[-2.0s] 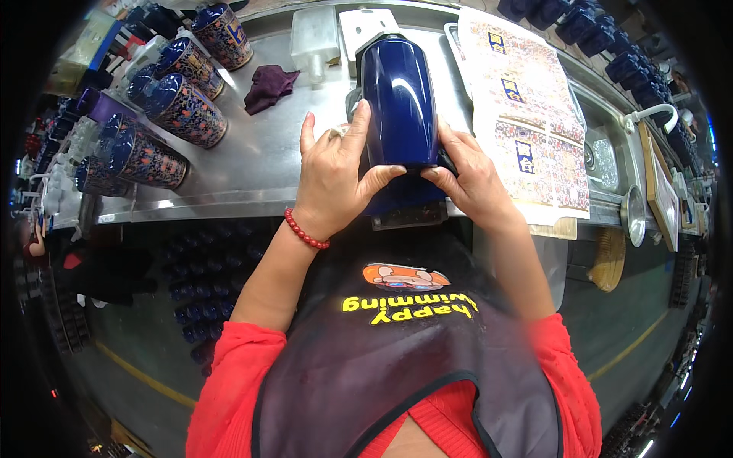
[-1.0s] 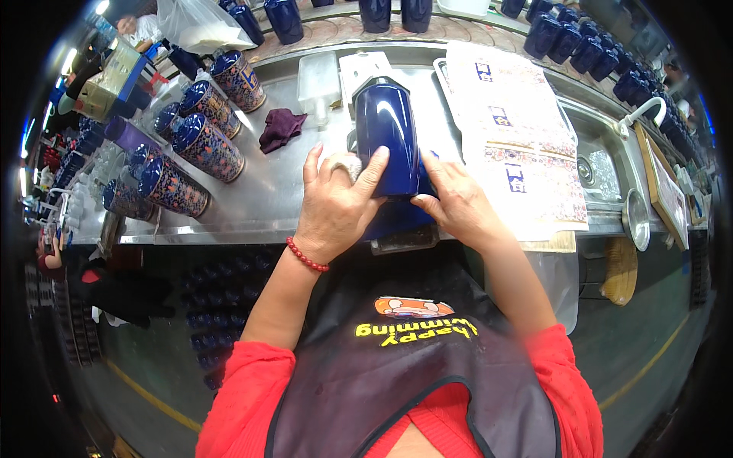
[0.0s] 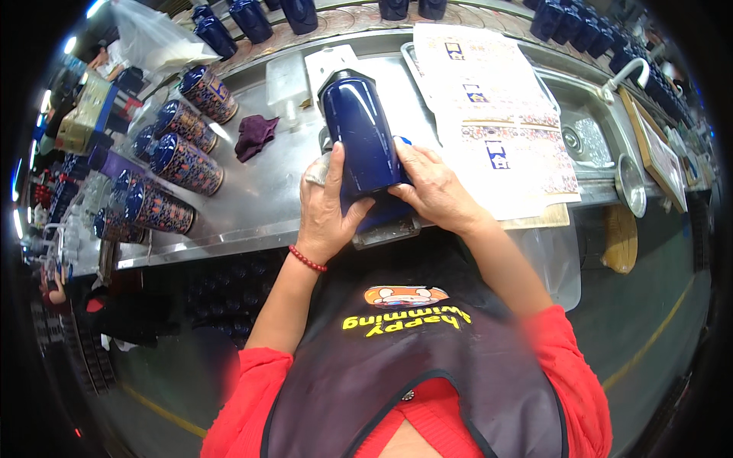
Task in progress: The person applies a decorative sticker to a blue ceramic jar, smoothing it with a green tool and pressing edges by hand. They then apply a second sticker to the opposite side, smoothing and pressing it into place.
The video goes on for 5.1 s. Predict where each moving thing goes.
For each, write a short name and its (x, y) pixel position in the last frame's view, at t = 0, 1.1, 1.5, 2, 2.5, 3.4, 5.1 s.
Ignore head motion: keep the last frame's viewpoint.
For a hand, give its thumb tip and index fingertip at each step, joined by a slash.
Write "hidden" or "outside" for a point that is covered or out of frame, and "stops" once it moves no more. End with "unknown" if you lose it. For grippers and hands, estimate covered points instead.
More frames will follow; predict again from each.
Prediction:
blue ceramic bottle: (360, 135) (347, 141) (346, 137) (349, 142) (347, 144) (351, 143) (364, 137)
floral sticker with gold characters: (456, 53) (456, 53) (451, 54) (445, 38) (450, 18) (485, 64) (380, 123)
left hand: (372, 194)/(342, 139) (356, 209)/(324, 154) (359, 211)/(323, 155) (354, 216)/(323, 159) (351, 212)/(321, 161) (358, 205)/(319, 157) (378, 116)/(366, 105)
right hand: (395, 186)/(394, 140) (468, 70)/(454, 55) (451, 44)/(450, 31) (449, 28)/(454, 26) (461, 1)/(467, 6) (490, 51)/(496, 51) (410, 86)/(419, 70)

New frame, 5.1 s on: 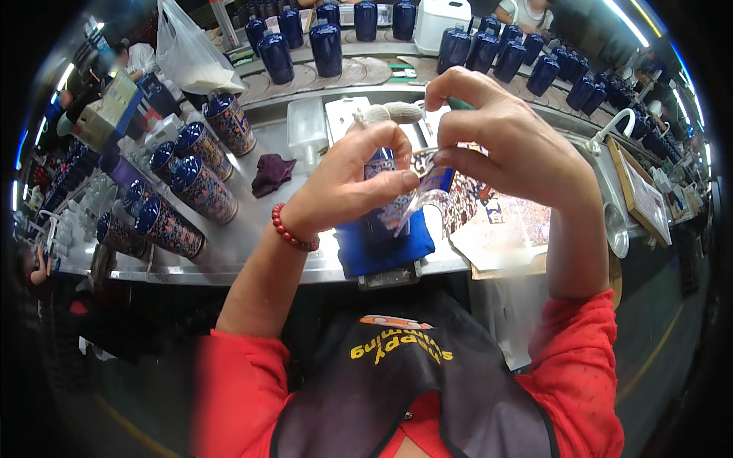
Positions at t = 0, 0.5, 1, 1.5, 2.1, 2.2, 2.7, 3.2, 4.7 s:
blue ceramic bottle: (384, 189) (384, 189) (384, 189) (384, 189) (384, 189) (384, 189) (365, 152) (362, 151) (382, 168)
floral sticker with gold characters: (426, 189) (409, 188) (382, 190) (381, 188) (381, 185) (380, 185) (379, 188) (380, 186) (371, 191)
left hand: (415, 179)/(402, 167) (370, 162)/(365, 165) (348, 158)/(351, 163) (345, 155)/(347, 162) (341, 148)/(343, 155) (337, 145)/(336, 146) (372, 200)/(356, 160) (374, 200)/(354, 158) (377, 257)/(337, 195)
right hand: (442, 157)/(452, 144) (437, 158)/(453, 148) (393, 152)/(404, 156) (397, 149)/(396, 153) (397, 150)/(399, 150) (407, 137)/(410, 128) (396, 193)/(388, 152) (394, 190)/(392, 147) (394, 246)/(398, 172)

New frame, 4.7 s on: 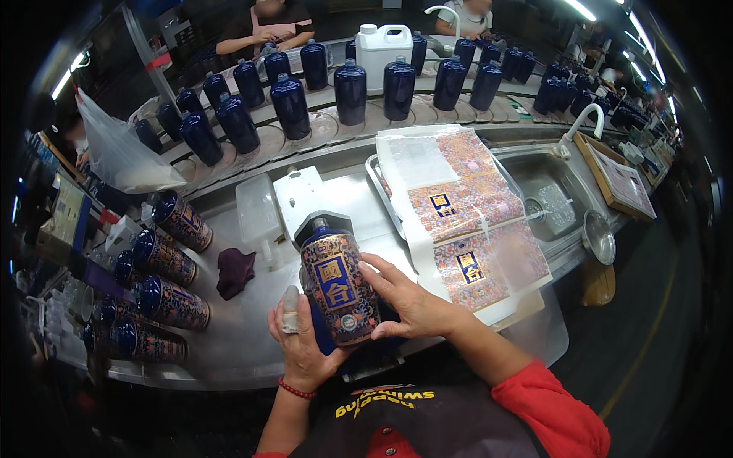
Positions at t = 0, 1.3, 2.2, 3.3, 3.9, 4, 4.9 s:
left hand: (357, 345)/(302, 297) (336, 314)/(301, 262) (344, 313)/(309, 257) (350, 337)/(313, 262) (347, 323)/(307, 256) (345, 322)/(306, 254) (356, 342)/(322, 275)
right hand: (371, 338)/(360, 264) (369, 302)/(358, 242) (364, 296)/(353, 242) (377, 327)/(352, 243) (375, 326)/(351, 234) (376, 327)/(350, 236) (377, 327)/(358, 275)

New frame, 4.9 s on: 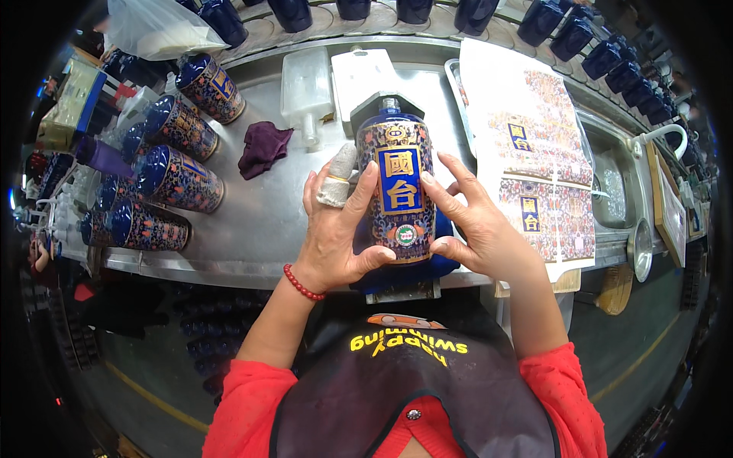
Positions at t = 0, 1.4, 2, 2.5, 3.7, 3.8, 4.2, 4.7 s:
green squeegee card: hidden (434, 162) (474, 172) (415, 123) (456, 207) (457, 205) (457, 202) (462, 199)
left hand: (397, 261)/(376, 169) (401, 287)/(383, 199) (425, 293)/(438, 237) (361, 197)/(351, 146) (407, 266)/(373, 175) (416, 248)/(379, 166) (411, 223)/(371, 141) (383, 195)/(356, 132)
right hand: (425, 249)/(421, 180) (412, 161)/(411, 145) (467, 173)/(470, 164) (407, 123)/(409, 105) (450, 196)/(453, 191) (452, 198)/(454, 191) (452, 194)/(456, 188) (457, 191)/(460, 185)

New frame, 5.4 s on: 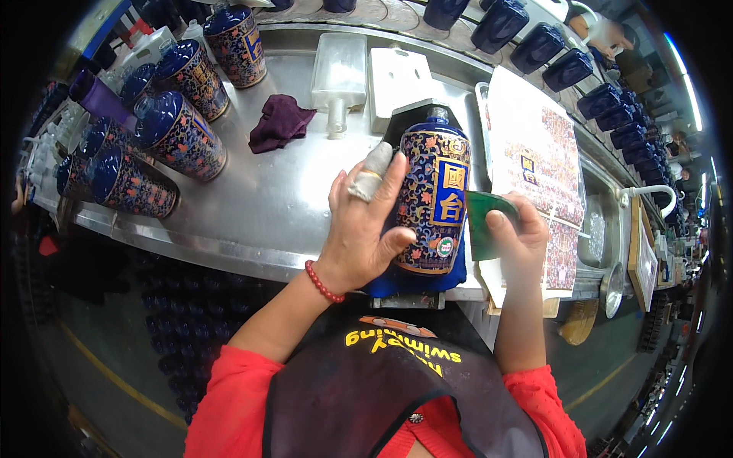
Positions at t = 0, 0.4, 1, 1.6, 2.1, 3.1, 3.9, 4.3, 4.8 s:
floral sticker with gold characters: (447, 196) (446, 194) (446, 189) (434, 189) (413, 186) (410, 182) (422, 189) (429, 196) (430, 192)
green squeegee card: (490, 222) (492, 226) (484, 236) (492, 260) hidden hidden hidden hidden hidden
left hand: (416, 241)/(398, 158) (414, 271)/(399, 187) (405, 309)/(400, 243) (421, 266)/(425, 194) (412, 260)/(407, 204) (423, 290)/(415, 218) (451, 274)/(436, 170) (467, 231)/(441, 134) (462, 217)/(440, 129)
right hand: (489, 213)/(489, 206) (493, 215)/(492, 208) (474, 236)/(485, 218) (493, 258)/(493, 239) (438, 271)/(465, 229) (433, 265)/(454, 226) (433, 270)/(450, 229) stops

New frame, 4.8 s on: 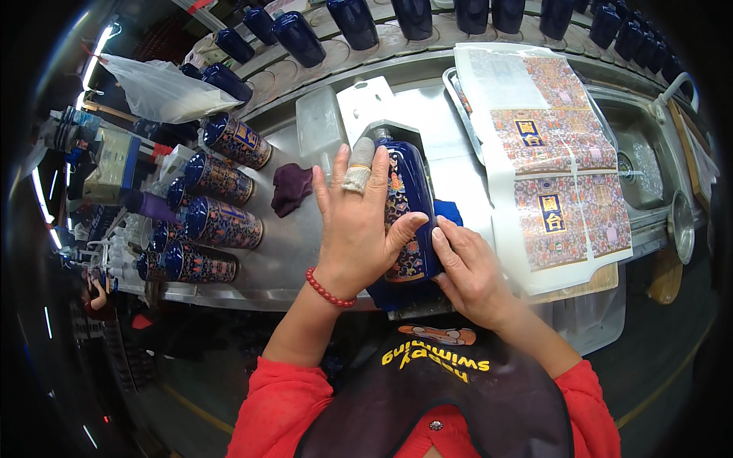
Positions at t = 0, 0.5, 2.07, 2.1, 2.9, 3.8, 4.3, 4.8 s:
floral sticker with gold characters: (396, 206) (400, 208) (380, 193) (380, 195) (383, 201) (387, 204) (398, 204) (407, 199)
green squeegee card: hidden hidden hidden hidden hidden (424, 275) (424, 276) (464, 268)
left hand: (429, 219)/(379, 149) (433, 223)/(395, 161) (447, 305)/(411, 228) (448, 308)/(414, 231) (444, 324)/(437, 267) (413, 269)/(364, 215) (418, 274)/(377, 216) (385, 277)/(367, 220)
right hand: (443, 276)/(436, 232) (442, 275)/(435, 232) (442, 271)/(435, 228) (443, 270)/(435, 227) (440, 267)/(436, 228) (442, 279)/(437, 278) (445, 285)/(434, 282) (457, 267)/(463, 256)

